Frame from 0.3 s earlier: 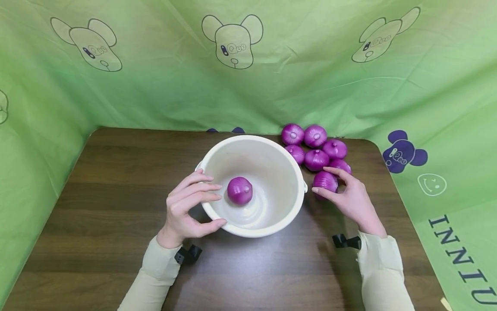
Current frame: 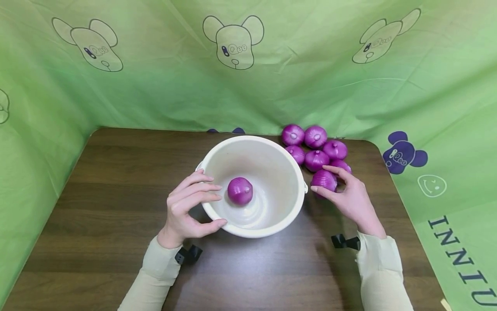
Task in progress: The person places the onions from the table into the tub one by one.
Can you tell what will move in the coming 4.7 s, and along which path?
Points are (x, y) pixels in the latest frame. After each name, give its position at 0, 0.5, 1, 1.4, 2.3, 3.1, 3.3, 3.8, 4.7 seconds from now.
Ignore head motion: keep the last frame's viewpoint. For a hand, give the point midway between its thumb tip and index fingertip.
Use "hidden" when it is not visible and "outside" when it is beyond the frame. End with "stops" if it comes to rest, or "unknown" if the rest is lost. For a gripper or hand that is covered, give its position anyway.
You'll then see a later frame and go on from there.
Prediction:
purple onion: (324, 182) (323, 176) (325, 168) (325, 164) (327, 159) (319, 159) (316, 159) (307, 163) (292, 170)
right hand: (331, 177) (330, 171) (332, 163) (333, 159) (336, 155) (329, 157) (325, 157) (316, 162) (301, 169)

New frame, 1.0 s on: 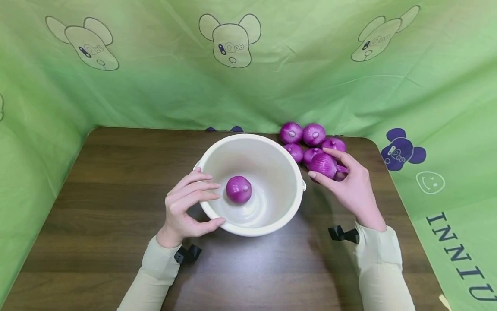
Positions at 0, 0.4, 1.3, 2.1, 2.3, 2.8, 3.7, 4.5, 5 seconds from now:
purple onion: (323, 168) (323, 164) (324, 159) (316, 159) (313, 160) (304, 164) (289, 171) (229, 201) (229, 201)
right hand: (330, 161) (331, 158) (334, 154) (327, 156) (324, 157) (314, 161) (299, 168) (303, 167) (309, 166)

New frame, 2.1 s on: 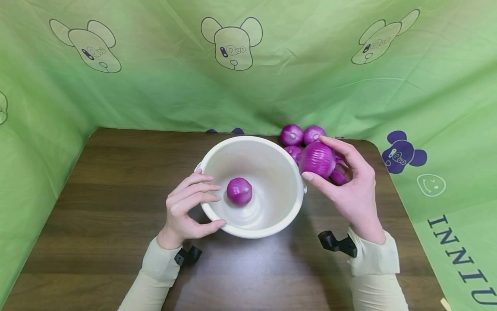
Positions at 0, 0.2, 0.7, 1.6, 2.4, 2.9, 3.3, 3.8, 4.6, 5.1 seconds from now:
purple onion: (318, 161) (315, 162) (306, 166) (291, 172) (230, 202) stops
right hand: (328, 158) (325, 158) (315, 163) (300, 170) (304, 169) (310, 168) (319, 164) (325, 162) (330, 161) (329, 161)

